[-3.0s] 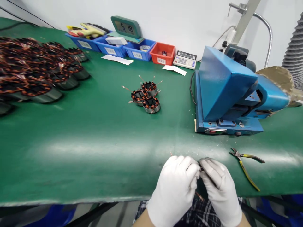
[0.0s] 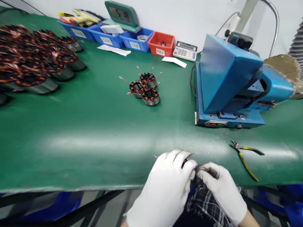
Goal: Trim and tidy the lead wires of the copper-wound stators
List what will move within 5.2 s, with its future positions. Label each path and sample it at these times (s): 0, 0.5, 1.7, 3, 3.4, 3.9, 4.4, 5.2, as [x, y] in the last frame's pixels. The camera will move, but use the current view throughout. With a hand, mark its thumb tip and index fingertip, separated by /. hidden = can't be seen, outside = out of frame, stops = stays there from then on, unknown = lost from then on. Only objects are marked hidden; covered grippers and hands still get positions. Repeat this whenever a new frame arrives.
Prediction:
left hand: [187, 173]/[196, 169] [186, 178]/[197, 158] [183, 184]/[191, 155] [188, 168]/[194, 170] [185, 170]/[191, 173] [183, 170]/[190, 172] [184, 170]/[189, 172] [180, 175]/[189, 174]
right hand: [198, 172]/[197, 178] [191, 179]/[191, 172] [183, 166]/[191, 170] [202, 174]/[200, 164] [201, 168]/[197, 157] [198, 167]/[194, 171] [201, 168]/[195, 170] [194, 178]/[199, 183]

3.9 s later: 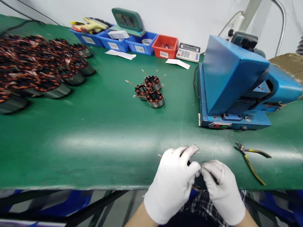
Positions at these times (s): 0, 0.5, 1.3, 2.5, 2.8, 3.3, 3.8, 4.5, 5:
right hand: [202, 169]/[198, 172] [205, 170]/[200, 172] [199, 179]/[204, 184] [207, 172]/[204, 167] [221, 162]/[220, 162] [204, 178]/[199, 165] [200, 169]/[202, 183] [199, 169]/[205, 186] [199, 170]/[204, 186]

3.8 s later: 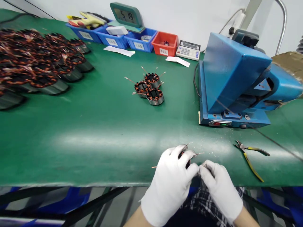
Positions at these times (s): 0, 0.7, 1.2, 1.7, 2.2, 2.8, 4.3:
yellow-handled cutting pliers: [247, 153] [247, 153] [247, 153] [247, 153] [247, 153] [247, 153] [227, 185]
left hand: [188, 171]/[194, 172] [190, 167]/[196, 167] [188, 168]/[196, 168] [188, 170]/[196, 169] [189, 170]/[197, 169] [189, 167]/[196, 167] [198, 180]/[203, 178]
right hand: [199, 166]/[202, 180] [199, 166]/[205, 183] [199, 167]/[204, 183] [198, 169]/[202, 187] [200, 168]/[206, 184] unknown

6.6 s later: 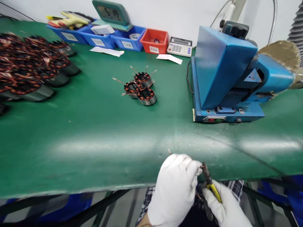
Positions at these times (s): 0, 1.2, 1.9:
copper-wound stator: [184, 173] [175, 169] [176, 169]
yellow-handled cutting pliers: [210, 186] [208, 188] [219, 173]
left hand: [191, 171]/[199, 171] [183, 170]/[189, 172] [185, 172]/[191, 173]
right hand: [204, 190]/[204, 182] [202, 199]/[197, 183] [210, 175]/[208, 172]

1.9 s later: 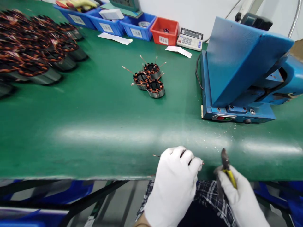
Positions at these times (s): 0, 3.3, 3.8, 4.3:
copper-wound stator: [156, 89] hidden [230, 196] [205, 181]
yellow-handled cutting pliers: [227, 172] [244, 138] stops
right hand: [217, 173]/[213, 170] outside [240, 182]/[239, 188] [285, 164]/[265, 158]

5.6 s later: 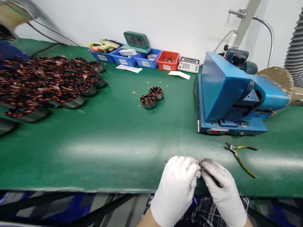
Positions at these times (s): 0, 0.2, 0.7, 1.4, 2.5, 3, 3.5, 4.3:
copper-wound stator: [187, 177] [186, 176] [189, 175] [189, 177] [180, 178] [182, 176] [182, 174] [184, 177]
left hand: [194, 172]/[200, 173] [194, 173]/[199, 175] [193, 173]/[199, 177] [193, 177]/[200, 180] [186, 182]/[196, 172] [186, 176]/[190, 178] [187, 172]/[192, 173] [184, 177]/[194, 173]
right hand: [205, 174]/[200, 164] [203, 172]/[198, 169] [208, 175]/[202, 169] [208, 179]/[205, 178] [213, 180]/[210, 171] [193, 171]/[194, 175] [200, 175]/[194, 169] [194, 182]/[199, 191]

